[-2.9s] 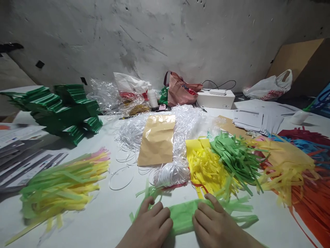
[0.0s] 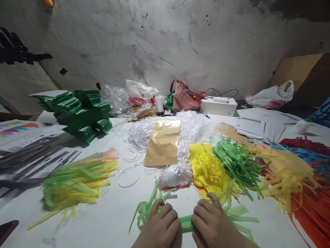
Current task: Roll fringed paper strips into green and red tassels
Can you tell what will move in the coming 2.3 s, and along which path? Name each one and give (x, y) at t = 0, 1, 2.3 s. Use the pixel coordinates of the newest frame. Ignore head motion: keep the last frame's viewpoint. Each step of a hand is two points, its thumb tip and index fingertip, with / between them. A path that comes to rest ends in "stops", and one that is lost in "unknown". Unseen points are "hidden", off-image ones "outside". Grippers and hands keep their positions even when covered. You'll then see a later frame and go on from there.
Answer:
left hand: (176, 221)/(177, 233) (171, 217)/(176, 226) (168, 217)/(173, 225)
right hand: (194, 220)/(196, 227) (205, 211)/(202, 215) (199, 215)/(200, 223)

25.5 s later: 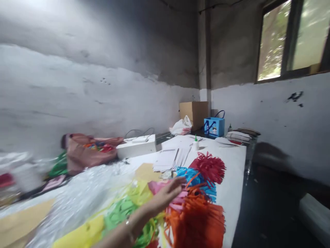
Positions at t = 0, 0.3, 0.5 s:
left hand: (184, 190)/(185, 180) outside outside

